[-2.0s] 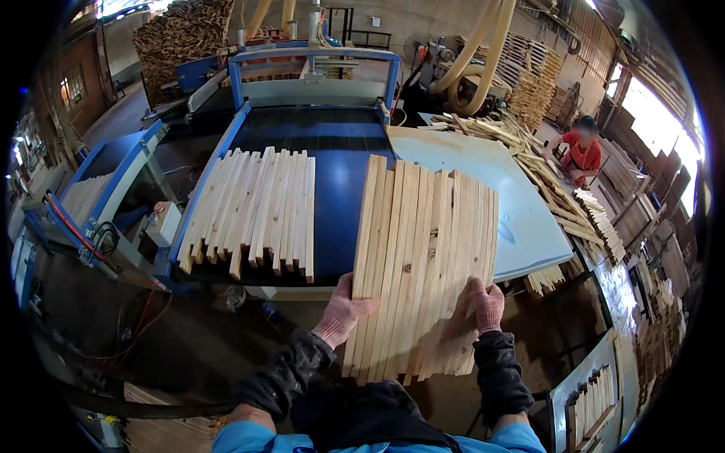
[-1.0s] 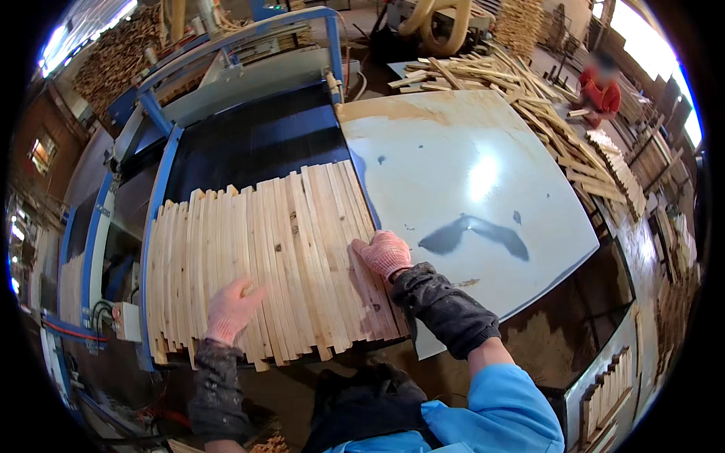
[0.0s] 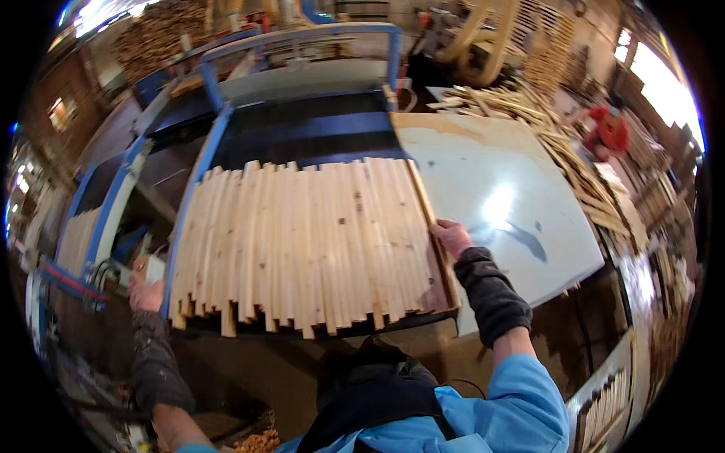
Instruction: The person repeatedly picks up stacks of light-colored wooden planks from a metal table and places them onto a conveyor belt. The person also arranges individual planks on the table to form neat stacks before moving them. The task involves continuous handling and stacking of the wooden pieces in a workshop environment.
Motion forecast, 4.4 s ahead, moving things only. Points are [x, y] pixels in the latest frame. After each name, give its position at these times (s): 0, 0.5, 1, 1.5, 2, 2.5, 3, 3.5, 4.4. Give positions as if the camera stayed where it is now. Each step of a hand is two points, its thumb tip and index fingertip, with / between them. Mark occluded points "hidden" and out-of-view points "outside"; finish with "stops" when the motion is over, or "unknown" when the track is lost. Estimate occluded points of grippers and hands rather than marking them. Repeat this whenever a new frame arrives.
pale wooden plank: [434, 232] [451, 228] [466, 227] [466, 227] [466, 227] [466, 227] [464, 237] [450, 237] [400, 136]
yellowish wooden plank: hidden hidden [413, 155] [416, 154] [410, 154] [443, 151] [383, 232] [358, 247] [341, 254]
left hand: [158, 284]/[132, 272] [159, 279]/[143, 264] [308, 391]/[308, 393] [311, 397]/[312, 399] [326, 402]/[326, 404] [350, 344]/[358, 343] [350, 245]/[374, 242] [333, 266]/[361, 270] [338, 291]/[344, 303]
right hand: [433, 226]/[431, 224] [450, 237]/[455, 218] [463, 243]/[472, 228] [409, 211]/[421, 207] [406, 199]/[408, 193] [428, 192]/[437, 189] [454, 320]/[474, 288] [457, 312]/[471, 294] [405, 173]/[409, 170]

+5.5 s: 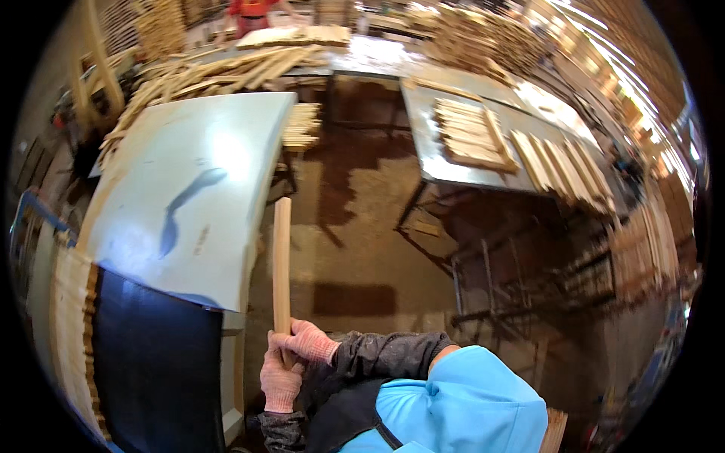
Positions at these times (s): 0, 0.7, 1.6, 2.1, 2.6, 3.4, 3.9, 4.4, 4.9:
yellowish wooden plank: [282, 277] [476, 279] [493, 253] [505, 247] stops
left hand: [308, 359]/[272, 334] [348, 396]/[343, 402] [396, 360]/[394, 373] [417, 343]/[411, 350] [411, 389]/[414, 391] [454, 424]/[454, 415] outside outside outside
right hand: [272, 336]/[273, 333] [469, 276]/[467, 281] [478, 257]/[479, 258] [467, 278]/[468, 279] [429, 265]/[433, 267] [347, 388]/[341, 387] outside outside outside

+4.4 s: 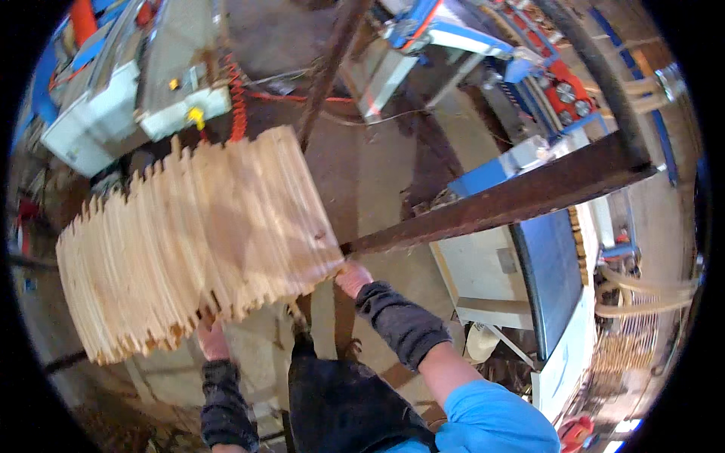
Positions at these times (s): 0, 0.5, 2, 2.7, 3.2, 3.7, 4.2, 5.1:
bundle of light wooden planks: [263, 215] [267, 217] [248, 217] [248, 217] [245, 215] [242, 217] [236, 220] [254, 216]
left hand: [218, 319]/[207, 315] [213, 323]/[211, 324] [226, 315]/[224, 314] [228, 308]/[227, 310] [229, 308]/[229, 308] [231, 306]/[230, 307] [227, 303]/[227, 304] [233, 315]/[225, 317]
right hand: [336, 272]/[335, 268] [326, 268]/[329, 270] [342, 272]/[345, 270] [341, 260]/[347, 259] [338, 259]/[344, 257] [319, 252]/[325, 250] [302, 244]/[309, 242] [344, 270]/[349, 271]

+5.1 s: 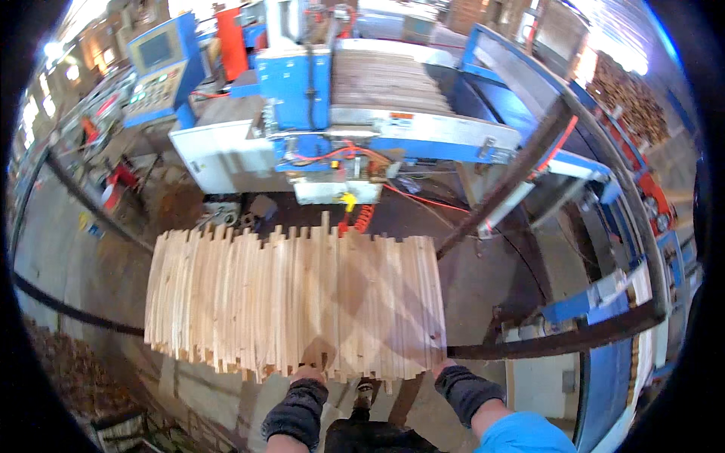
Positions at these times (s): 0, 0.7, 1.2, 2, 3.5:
bundle of light wooden planks: [379, 304] [374, 309] [379, 312] [373, 357] [375, 368]
left hand: [324, 375]/[314, 374] [302, 367]/[295, 360] [302, 366]/[297, 353] [312, 424]/[305, 423] [311, 391]/[311, 389]
right hand: [434, 367]/[436, 368] [416, 367]/[419, 368] [425, 367]/[424, 366] [434, 419]/[436, 417] [431, 371]/[428, 373]

